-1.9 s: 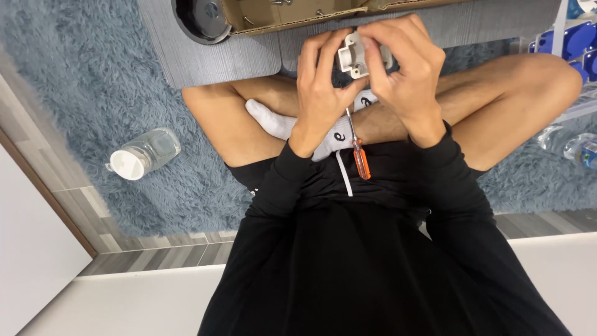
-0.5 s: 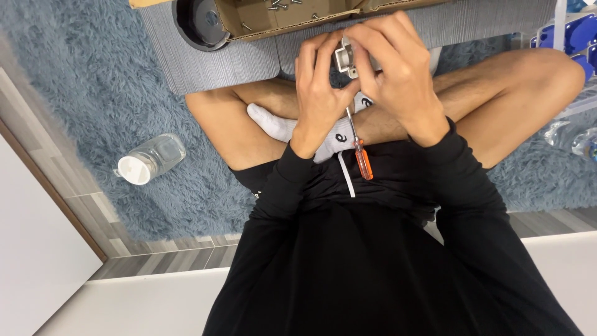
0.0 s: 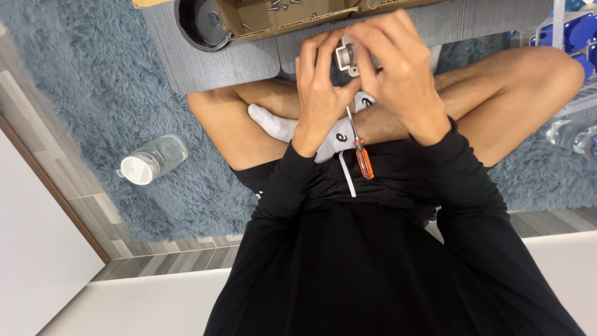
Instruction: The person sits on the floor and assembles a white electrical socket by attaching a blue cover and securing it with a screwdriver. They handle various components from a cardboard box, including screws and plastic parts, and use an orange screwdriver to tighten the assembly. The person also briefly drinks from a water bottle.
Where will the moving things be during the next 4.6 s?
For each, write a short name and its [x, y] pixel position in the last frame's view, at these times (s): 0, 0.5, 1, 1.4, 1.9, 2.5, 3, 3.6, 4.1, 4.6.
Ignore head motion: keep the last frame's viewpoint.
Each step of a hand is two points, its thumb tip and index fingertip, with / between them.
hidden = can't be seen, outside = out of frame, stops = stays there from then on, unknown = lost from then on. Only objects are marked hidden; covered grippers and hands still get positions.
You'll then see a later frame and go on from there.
white plastic socket housing: [351, 57] [351, 56] [349, 56] [362, 52] [363, 53] [370, 65] [376, 67] [375, 71] [375, 69] [374, 66]
small metal blade: hidden hidden hidden [396, 51] [401, 48] [388, 41] [388, 39] hidden hidden hidden
left hand: [358, 68]/[340, 34] [358, 67]/[339, 34] [362, 66]/[338, 34] [379, 74]/[342, 34] [383, 75]/[344, 34] [395, 78]/[349, 41] [392, 85]/[369, 33] [389, 69]/[366, 43] stops
right hand: [362, 34]/[351, 33] [360, 29]/[352, 29] [361, 34]/[349, 33] [407, 47]/[407, 44] [408, 49]/[411, 43] [397, 44]/[395, 34] [399, 41]/[397, 32] [388, 43]/[380, 44] [385, 38]/[379, 38] [385, 35]/[380, 34]

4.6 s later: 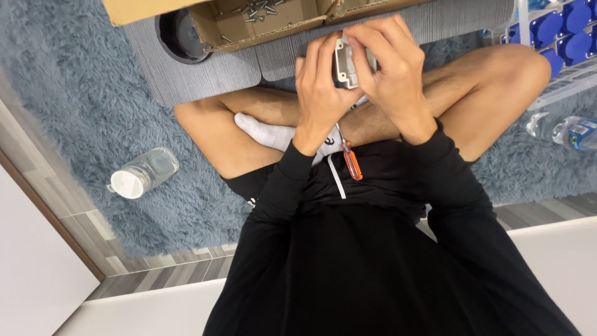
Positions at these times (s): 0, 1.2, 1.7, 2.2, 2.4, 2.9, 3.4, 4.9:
white plastic socket housing: [349, 63] [347, 64] [348, 63] [348, 65] [349, 66] [366, 77] outside hidden
left hand: [361, 64]/[340, 38] [360, 63]/[339, 38] [359, 61]/[340, 35] [361, 64]/[342, 39] [363, 65]/[346, 39] [386, 94]/[366, 46] outside unknown
right hand: [355, 33]/[349, 32] [353, 36]/[347, 33] [354, 35]/[349, 34] [353, 41]/[348, 40] [356, 49]/[349, 46] [425, 44]/[414, 36] [409, 56]/[422, 38] [575, 33]/[590, 10]

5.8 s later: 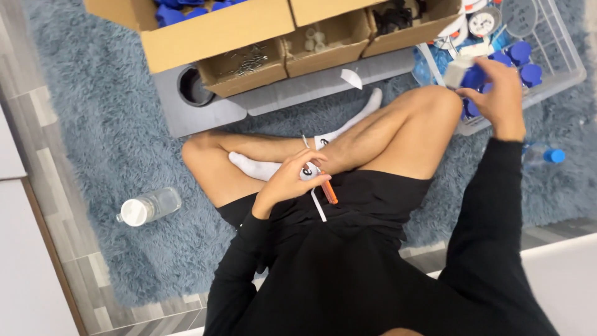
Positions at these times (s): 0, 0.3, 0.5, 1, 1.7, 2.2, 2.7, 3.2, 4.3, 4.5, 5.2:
white socket with blue cover: [466, 75] [467, 72] [383, 109] [316, 114] [318, 111] [318, 113] [318, 113] [316, 112] stops
left hand: [329, 178]/[327, 162] [321, 169]/[321, 154] [322, 154]/[318, 133] [307, 123]/[311, 110] [319, 119]/[299, 127] [303, 119]/[307, 114] [302, 122]/[312, 119] [312, 121]/[309, 109] [294, 112]/[302, 108] [294, 114]/[300, 108] [280, 111]/[291, 117]
right hand: [458, 90]/[474, 59] [446, 98]/[484, 65] [369, 133]/[396, 103] [316, 133]/[318, 116] [317, 133]/[320, 110] stops

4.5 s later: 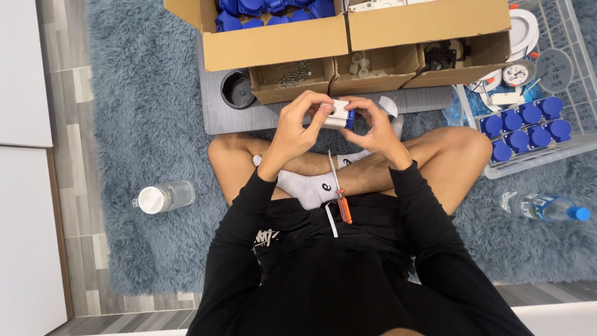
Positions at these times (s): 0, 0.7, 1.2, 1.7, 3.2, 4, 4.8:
small white plastic cap nut: hidden [315, 113] [316, 98] [318, 100] [310, 97] [311, 101] [306, 95]
left hand: [329, 106]/[335, 102] [316, 101]/[324, 110] [312, 99]/[326, 88] [324, 107]/[318, 95] [314, 103]/[318, 87] [317, 110]/[305, 99] [306, 99]/[311, 87]

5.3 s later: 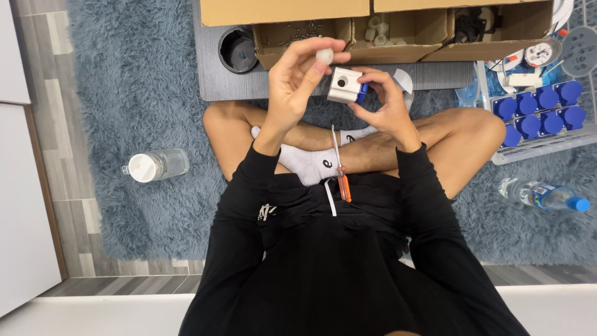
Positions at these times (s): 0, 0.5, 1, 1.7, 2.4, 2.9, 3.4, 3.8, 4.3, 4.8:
small white plastic cap nut: [325, 56] [331, 61] [334, 57] [363, 38] hidden hidden hidden hidden hidden hidden
orange-handled screwdriver: [340, 170] [340, 170] [340, 170] [340, 170] [340, 170] [342, 173] [353, 164] [435, 143] [430, 126] [430, 122]
left hand: [324, 63]/[331, 46] [338, 72]/[332, 51] [341, 66]/[331, 55] [365, 42]/[369, 33] [357, 99]/[355, 76] [354, 98]/[352, 76] [354, 103]/[353, 77] [357, 106]/[352, 80] stops
right hand: [350, 104]/[359, 81] [350, 104]/[359, 81] [348, 104]/[358, 81] [348, 104]/[358, 82] [365, 147]/[375, 150] [346, 186]/[348, 182] [361, 177]/[361, 167] [459, 155]/[459, 147] [468, 134]/[463, 128] [465, 124]/[459, 122]

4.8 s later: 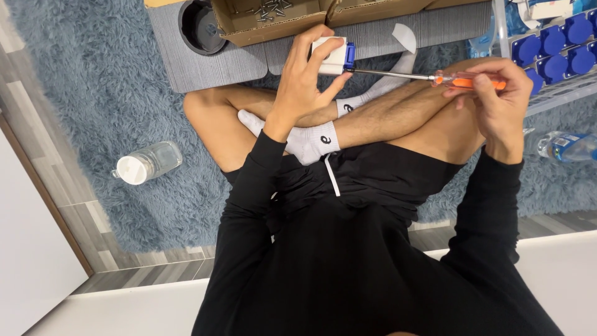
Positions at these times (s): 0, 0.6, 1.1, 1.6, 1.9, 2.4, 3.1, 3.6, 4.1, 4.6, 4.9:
right hand: [477, 76]/[470, 73] [456, 84]/[459, 78] [452, 87]/[463, 75] [453, 82]/[460, 76] [463, 69]/[449, 72] [457, 76]/[452, 69] [462, 71]/[452, 76] [463, 67]/[451, 77] [465, 75]/[455, 69] [457, 88]/[469, 74] [467, 70]/[457, 77]

